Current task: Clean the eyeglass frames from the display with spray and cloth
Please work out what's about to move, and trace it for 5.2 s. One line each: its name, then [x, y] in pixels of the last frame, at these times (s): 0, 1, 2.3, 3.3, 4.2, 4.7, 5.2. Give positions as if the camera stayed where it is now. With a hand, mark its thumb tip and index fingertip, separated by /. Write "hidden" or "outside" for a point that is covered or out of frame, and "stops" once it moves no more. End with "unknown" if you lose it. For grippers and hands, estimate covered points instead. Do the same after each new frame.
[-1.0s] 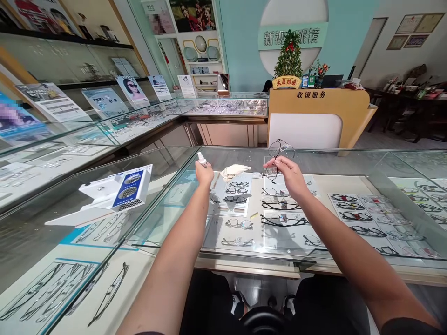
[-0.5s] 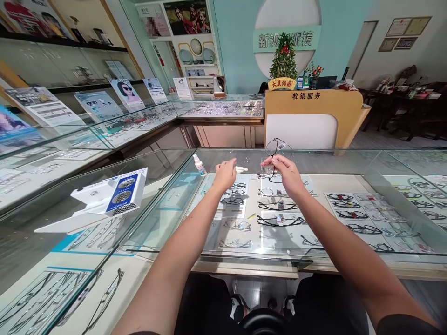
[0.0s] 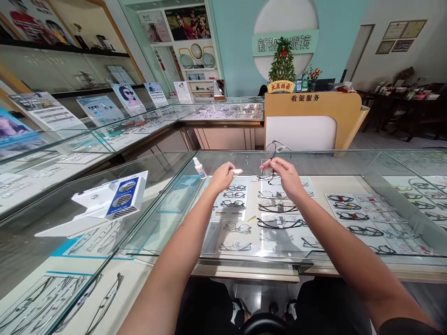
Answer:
beige cleaning cloth: [237, 172] [248, 173] [243, 164] hidden hidden hidden [254, 189]
thin round black eyeglasses: [274, 160] [265, 170] [257, 172] [255, 171] [254, 172] [270, 159] [264, 162]
left hand: [233, 173]/[235, 172] [247, 163]/[245, 168] [256, 170]/[254, 173] [249, 166]/[252, 175] [251, 168]/[252, 174] [247, 160]/[256, 167] [260, 171]/[265, 183]
right hand: [270, 162]/[265, 168] [263, 170]/[259, 179] [256, 175]/[254, 186] [256, 176]/[254, 189] [251, 180]/[249, 192] [270, 160]/[263, 166] [264, 165]/[256, 170]

